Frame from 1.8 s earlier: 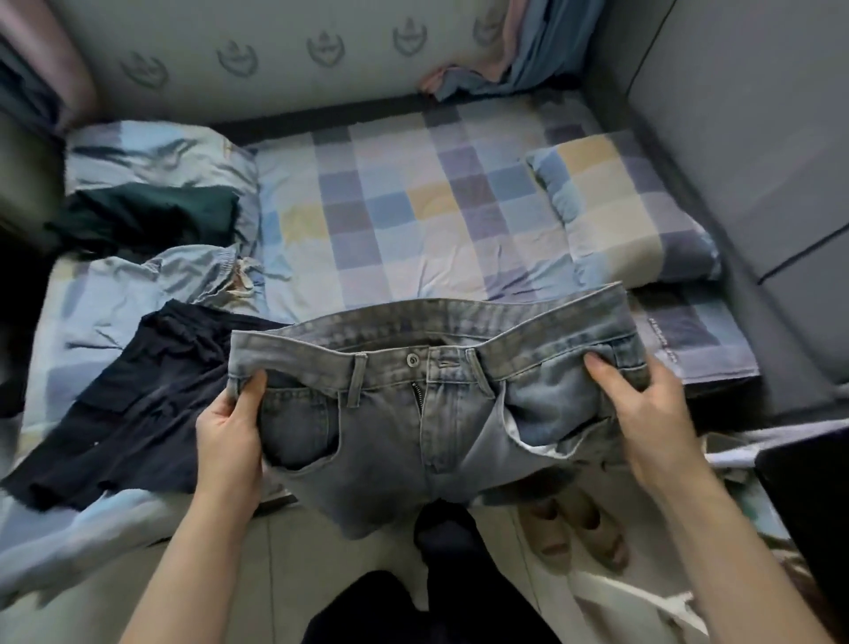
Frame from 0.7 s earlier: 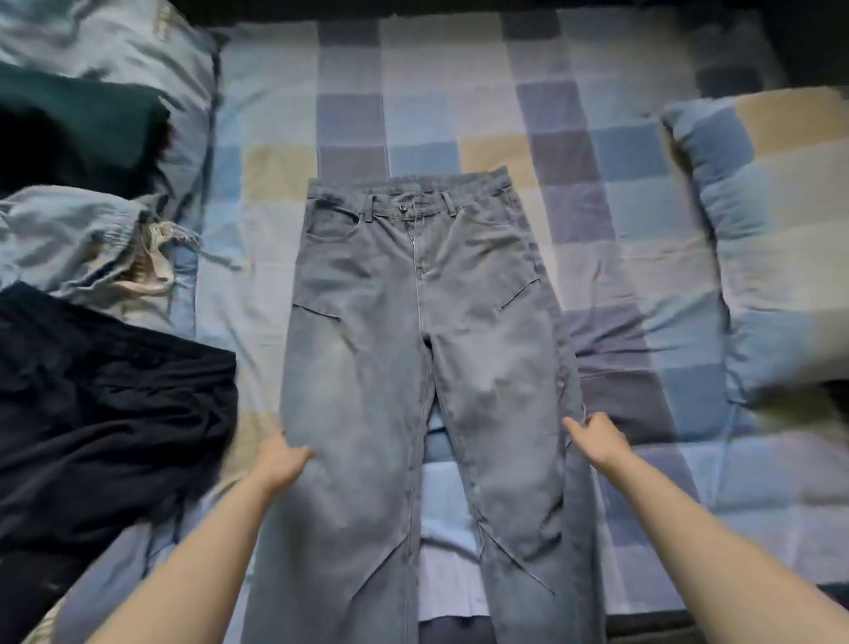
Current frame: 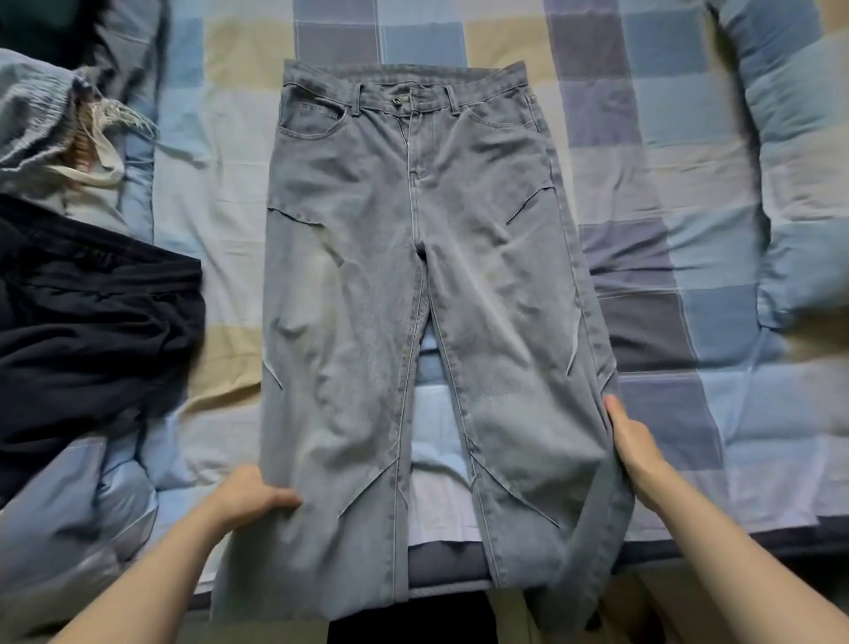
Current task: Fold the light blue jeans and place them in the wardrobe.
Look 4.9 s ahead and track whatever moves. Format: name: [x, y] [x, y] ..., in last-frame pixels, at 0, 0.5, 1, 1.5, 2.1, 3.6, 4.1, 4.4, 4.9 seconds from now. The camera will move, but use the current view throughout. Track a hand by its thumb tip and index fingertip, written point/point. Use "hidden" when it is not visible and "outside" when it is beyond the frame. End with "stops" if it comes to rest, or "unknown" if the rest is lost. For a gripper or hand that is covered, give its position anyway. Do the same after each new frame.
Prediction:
light blue jeans: [444, 305] [439, 314] [456, 333] [451, 324] [439, 315] [340, 308] [324, 315] [326, 312] [336, 294]
left hand: [304, 506]/[288, 487] [465, 478]/[457, 462] [483, 603]/[481, 588] [471, 436]/[462, 445] [552, 375]/[557, 337] [271, 376]/[258, 380] [253, 380]/[249, 383] [261, 353]/[262, 353] [258, 202]/[261, 231]
right hand: [602, 400]/[588, 424] [582, 505]/[622, 492] [699, 558]/[698, 559] [582, 450]/[587, 453] [602, 292]/[598, 299] [297, 199]/[306, 193] [264, 208]/[285, 185] [340, 203]/[350, 198] [379, 159]/[409, 160]

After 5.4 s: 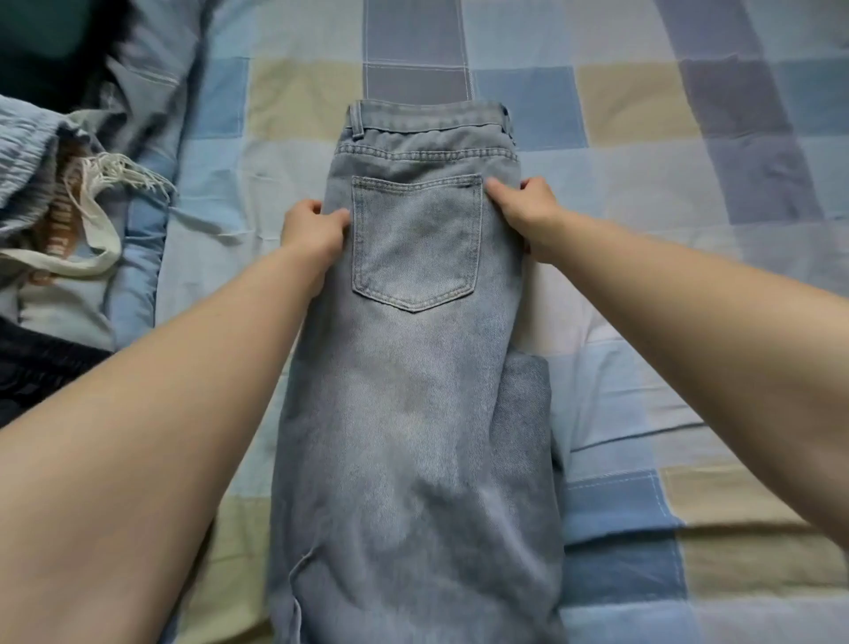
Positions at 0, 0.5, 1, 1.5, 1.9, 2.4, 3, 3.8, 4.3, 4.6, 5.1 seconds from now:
light blue jeans: [414, 378] [421, 391] [443, 459] [453, 535] [460, 555] [440, 592] [440, 635] [430, 598] [422, 615] outside outside
left hand: [343, 209]/[340, 210] [366, 285]/[350, 279] [318, 418]/[315, 421] outside outside outside outside outside outside outside outside
right hand: [487, 178]/[497, 196] [535, 260]/[531, 272] [587, 387]/[576, 392] outside outside outside outside outside outside outside outside

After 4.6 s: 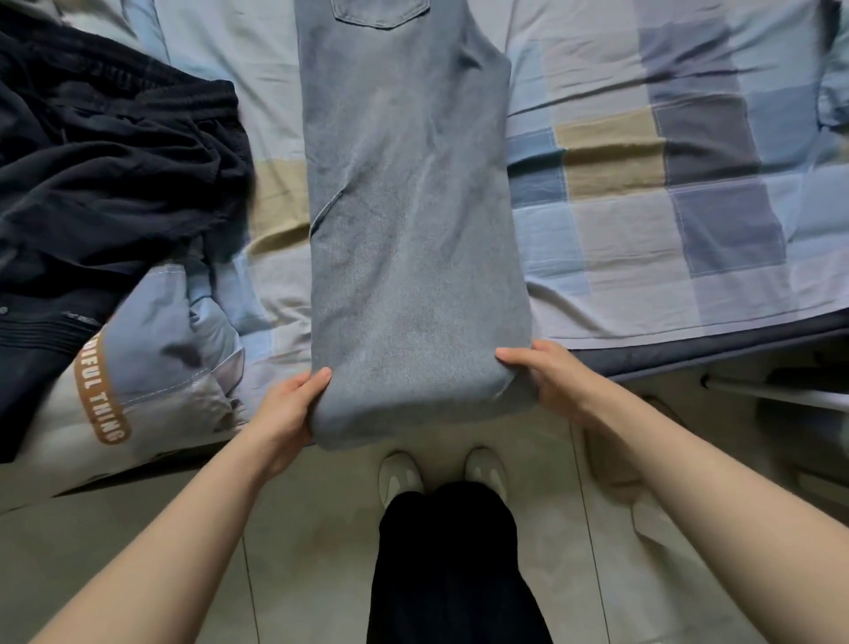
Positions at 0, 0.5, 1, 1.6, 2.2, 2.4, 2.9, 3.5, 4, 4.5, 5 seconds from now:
light blue jeans: [411, 206] [445, 258] [475, 356] [476, 401] [473, 236] [455, 204] [429, 194] [430, 201] [435, 198] [426, 172] [419, 170]
left hand: [329, 369]/[348, 379] [400, 484]/[401, 472] [421, 630]/[418, 604] outside [351, 426]/[377, 445] [327, 295]/[351, 301] [379, 410]/[373, 409] [379, 437]/[374, 448] [370, 452]/[360, 434] [427, 277]/[426, 241] [524, 178]/[525, 148]
right hand: [492, 355]/[484, 351] [566, 453]/[548, 437] [629, 626]/[595, 592] outside [621, 405]/[637, 423] [593, 257]/[575, 285] [521, 357]/[534, 347] [537, 398]/[546, 402] [539, 391]/[544, 388] [545, 209]/[544, 211] [500, 69]/[505, 82]

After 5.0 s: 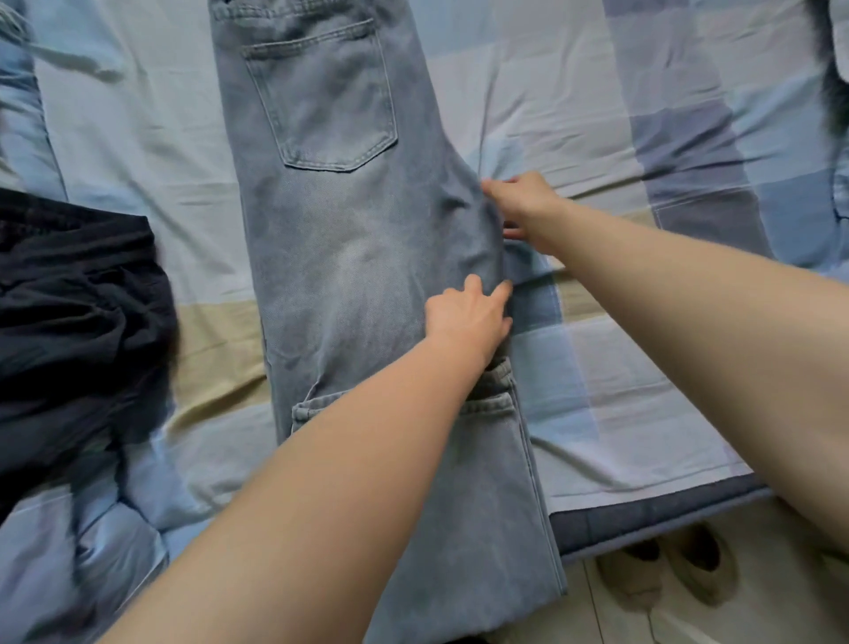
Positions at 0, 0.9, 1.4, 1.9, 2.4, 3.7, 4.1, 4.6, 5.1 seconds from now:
light blue jeans: [385, 299] [378, 309] [382, 324] [373, 312] [368, 187] [354, 197] [354, 197] [400, 374] [447, 479]
left hand: [510, 309]/[510, 269] [318, 364]/[347, 346] [321, 502]/[372, 481] [334, 451]/[363, 441] [301, 232]/[312, 270] [282, 319]/[267, 329] [284, 325]/[284, 336] [301, 528]/[271, 510] [255, 544]/[293, 581]
right hand: [475, 182]/[482, 198] [494, 269]/[437, 247] [495, 263]/[430, 247] [503, 264]/[456, 248] [471, 191]/[452, 214] [456, 255]/[467, 266] [459, 256]/[461, 285] [576, 449]/[585, 434] [647, 422]/[636, 449]

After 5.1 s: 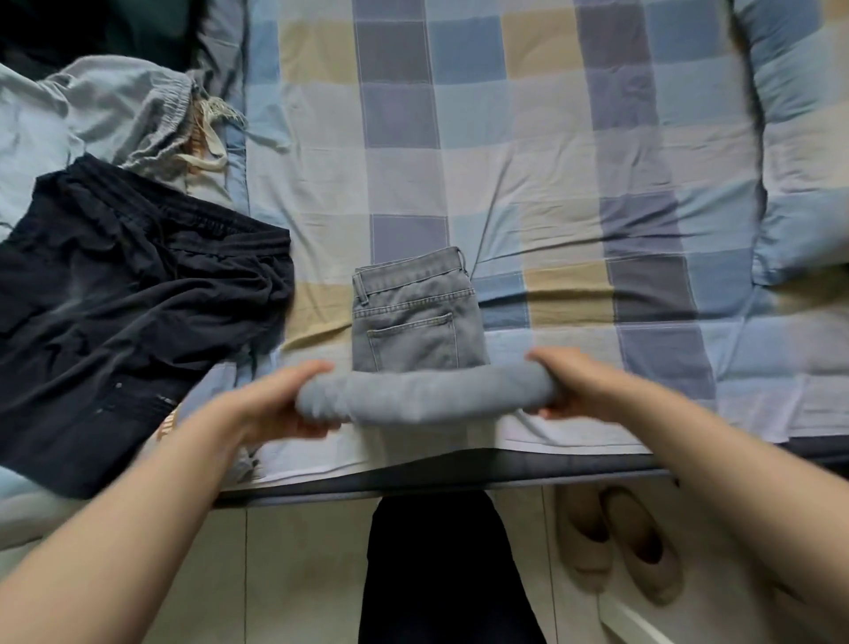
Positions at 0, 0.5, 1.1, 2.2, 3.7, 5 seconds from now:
light blue jeans: [422, 365] [422, 300] [418, 306] [622, 489] hidden outside
left hand: [339, 370]/[350, 394] [378, 327]/[366, 325] [363, 307]/[354, 318] [519, 428]/[503, 440] unknown
right hand: [522, 358]/[518, 373] [471, 301]/[485, 315] [469, 298]/[484, 317] [820, 581]/[750, 573] unknown

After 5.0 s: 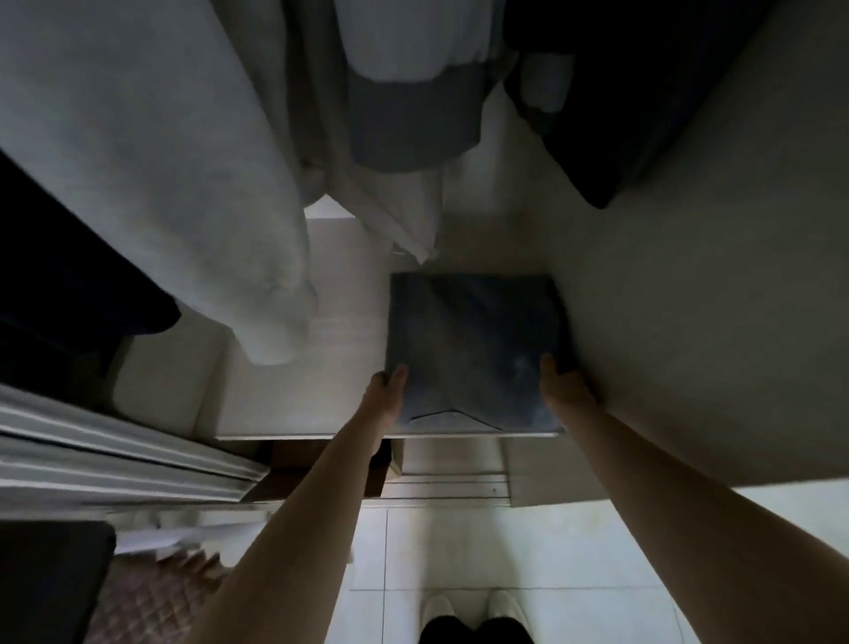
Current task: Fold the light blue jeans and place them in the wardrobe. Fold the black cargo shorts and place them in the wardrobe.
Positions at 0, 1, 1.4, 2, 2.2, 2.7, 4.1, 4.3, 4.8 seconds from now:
left hand: [402, 363]/[394, 375] [387, 439]/[386, 427] outside unknown
right hand: [545, 351]/[566, 379] [535, 432]/[544, 399] [499, 614]/[481, 576] unknown

